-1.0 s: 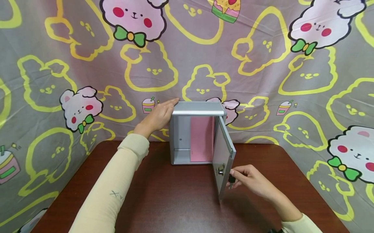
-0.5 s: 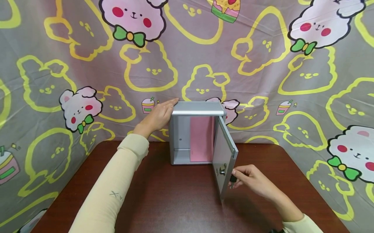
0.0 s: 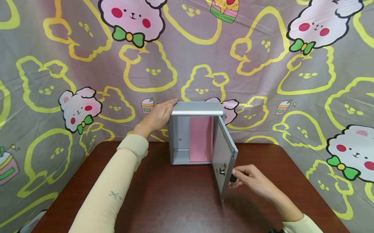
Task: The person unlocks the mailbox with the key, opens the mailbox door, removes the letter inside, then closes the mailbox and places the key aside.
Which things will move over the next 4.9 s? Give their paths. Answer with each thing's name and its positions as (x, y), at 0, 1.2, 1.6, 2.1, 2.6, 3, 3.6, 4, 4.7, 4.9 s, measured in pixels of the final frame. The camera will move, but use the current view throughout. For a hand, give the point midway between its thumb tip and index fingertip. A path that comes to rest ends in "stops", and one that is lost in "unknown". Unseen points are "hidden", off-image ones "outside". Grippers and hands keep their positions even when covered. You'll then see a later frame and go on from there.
right hand: (229, 176) (235, 168) (242, 158) (241, 157) (230, 159) (229, 159) (231, 164) (235, 165) stops

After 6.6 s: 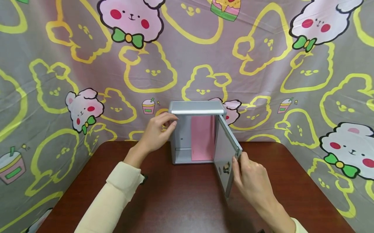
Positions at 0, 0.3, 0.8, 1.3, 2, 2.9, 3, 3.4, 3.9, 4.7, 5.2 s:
pink envelope: (203, 138) (203, 138) (203, 138) (203, 138) (202, 138) (202, 138) (202, 138) (200, 137) (199, 139) (201, 142) (201, 148)
left hand: (177, 122) (185, 130) (191, 133) (191, 133) (195, 137) (192, 138) (191, 137) (190, 136) (190, 137) (191, 144) (192, 148)

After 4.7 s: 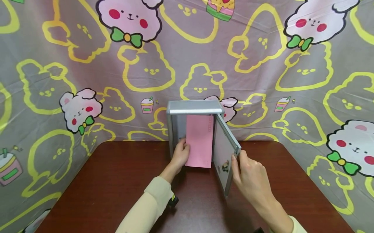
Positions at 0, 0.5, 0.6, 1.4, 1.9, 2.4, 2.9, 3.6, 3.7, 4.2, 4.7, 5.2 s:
pink envelope: (199, 140) (199, 146) (199, 147) (192, 153) (189, 159) (186, 172) (187, 184) (192, 190) stops
left hand: (190, 143) (190, 147) (190, 147) (182, 151) (181, 153) (181, 161) (184, 172) (188, 177) stops

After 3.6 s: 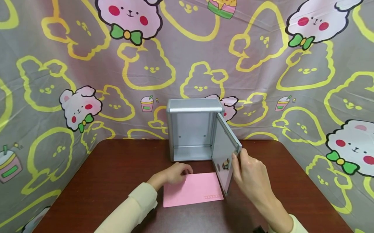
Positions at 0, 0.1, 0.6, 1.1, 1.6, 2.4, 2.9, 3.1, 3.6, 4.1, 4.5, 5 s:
left hand: (188, 176) (188, 176) (188, 177) (188, 178) (188, 179) (188, 166) (184, 141) (183, 125) (179, 99) (177, 98) (176, 99) (174, 99)

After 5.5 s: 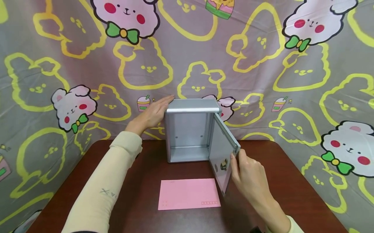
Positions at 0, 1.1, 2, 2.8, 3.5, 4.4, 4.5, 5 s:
right hand: (235, 160) (234, 160) (232, 162) (244, 150) (231, 162) (227, 168) stops

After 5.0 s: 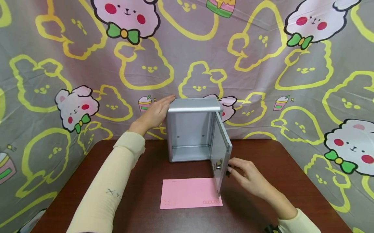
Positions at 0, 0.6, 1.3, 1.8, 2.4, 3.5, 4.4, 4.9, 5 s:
silver mailbox door: (220, 153) (216, 152) (212, 152) (210, 153) (208, 152) (206, 150) (203, 150) (201, 148) (200, 148)
black-headed keys: (228, 172) (222, 173) (216, 172) (212, 172) (208, 171) (204, 169) (200, 167) (195, 163) (194, 162)
right hand: (225, 168) (220, 168) (214, 169) (210, 168) (206, 168) (201, 167) (197, 167) (193, 165) (192, 165)

